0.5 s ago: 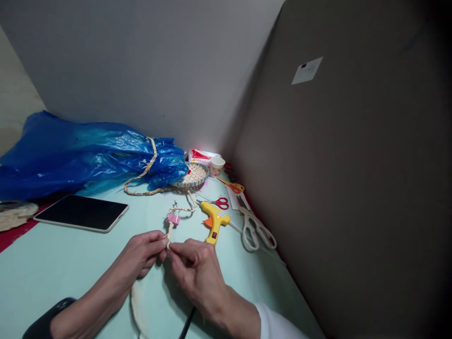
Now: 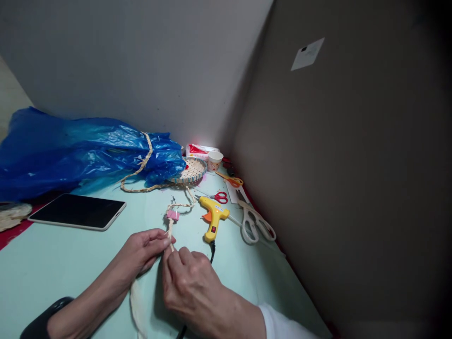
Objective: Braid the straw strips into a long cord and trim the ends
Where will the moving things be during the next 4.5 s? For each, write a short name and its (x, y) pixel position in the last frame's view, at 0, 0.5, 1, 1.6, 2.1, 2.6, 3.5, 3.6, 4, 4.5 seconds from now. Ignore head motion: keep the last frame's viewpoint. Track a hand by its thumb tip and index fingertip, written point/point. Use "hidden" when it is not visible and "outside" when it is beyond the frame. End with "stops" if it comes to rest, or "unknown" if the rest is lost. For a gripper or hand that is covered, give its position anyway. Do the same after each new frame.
left hand: (178, 237)/(173, 242) (176, 247)/(172, 239) (176, 240)/(167, 225) (175, 242)/(168, 226) (172, 243)/(161, 252) (172, 241)/(162, 257) (171, 264)/(177, 267) (169, 259)/(167, 270) (181, 238)/(175, 239) (182, 246)/(168, 253)
right hand: (173, 274)/(166, 260) (178, 237)/(175, 234) (170, 236)/(168, 243) (172, 242)/(170, 260) (173, 243)/(181, 258) (172, 244)/(183, 257) (169, 243)/(171, 256) (171, 242)/(169, 252) (172, 239)/(170, 250) (174, 244)/(177, 236)

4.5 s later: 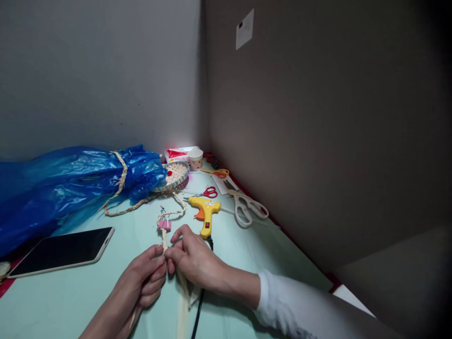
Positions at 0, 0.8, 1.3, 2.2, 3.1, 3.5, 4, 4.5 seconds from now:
braided straw cord: (165, 242) (163, 244) (163, 246) (161, 248) (164, 249) (164, 251) (162, 247) (157, 251)
left hand: (173, 252)/(165, 263) (171, 249)/(165, 260) (172, 252)/(163, 270) (174, 265)/(166, 256) (174, 259)/(163, 256) (163, 261)/(168, 255) (165, 255)/(170, 270) (166, 270)/(181, 273)
right hand: (169, 252)/(170, 243) (170, 252)/(168, 256) (173, 259)/(174, 262) (160, 265)/(162, 273) (172, 257)/(170, 272) (166, 255)/(169, 276) (157, 257)/(168, 268) (152, 258)/(165, 275)

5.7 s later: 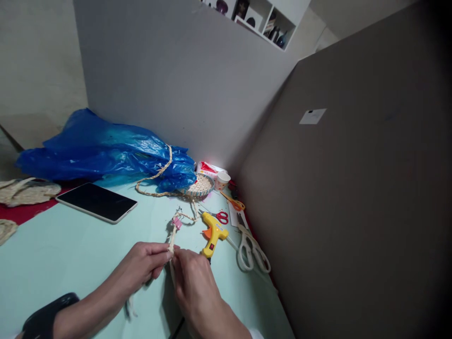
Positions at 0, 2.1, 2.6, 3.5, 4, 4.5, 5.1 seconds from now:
right hand: (176, 266)/(165, 265) (170, 266)/(159, 284) (171, 256)/(166, 265) (170, 262)/(167, 268) (170, 263)/(164, 268) (171, 260)/(171, 265) (169, 261)/(167, 264)

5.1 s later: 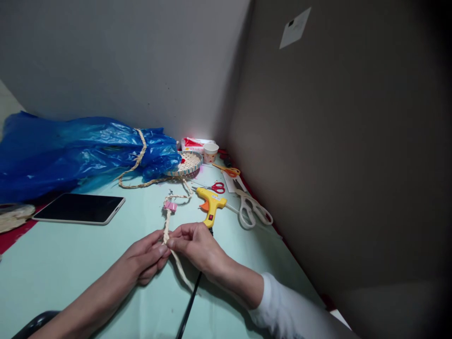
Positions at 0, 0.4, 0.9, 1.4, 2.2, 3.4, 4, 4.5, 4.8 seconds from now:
left hand: (177, 241)/(177, 240) (173, 238)/(169, 253) (175, 246)/(167, 253) unknown
right hand: (166, 244)/(165, 246) (172, 247)/(165, 258) (165, 266)/(161, 269) (168, 241)/(167, 234) (171, 247)/(168, 257) (159, 248)/(167, 254) (166, 246)/(167, 252) (167, 251)/(168, 243) (173, 250)/(175, 260)

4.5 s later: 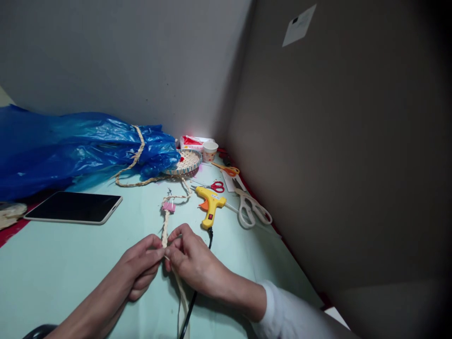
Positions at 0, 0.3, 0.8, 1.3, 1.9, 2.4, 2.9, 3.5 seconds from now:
left hand: (174, 242)/(161, 256) (173, 248)/(162, 257) (167, 254)/(163, 253) (164, 250)/(163, 251) (162, 250)/(157, 247) (158, 251)/(155, 268) (156, 278)/(166, 284) (163, 251)/(161, 246)
right hand: (167, 251)/(168, 244) (173, 251)/(174, 261) (157, 295)/(155, 297) (146, 275)/(158, 254) (161, 255)/(161, 268) (164, 254)/(164, 266) (163, 255)/(162, 269) (156, 255)/(159, 261)

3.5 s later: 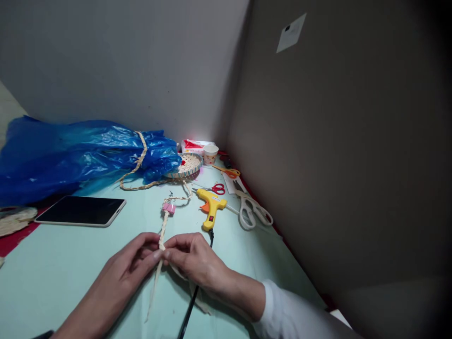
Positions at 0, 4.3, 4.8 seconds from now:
loose straw strip: hidden (246, 205) (188, 220)
right hand: (158, 255)/(161, 262) (253, 195)/(245, 198) (197, 218)/(204, 218)

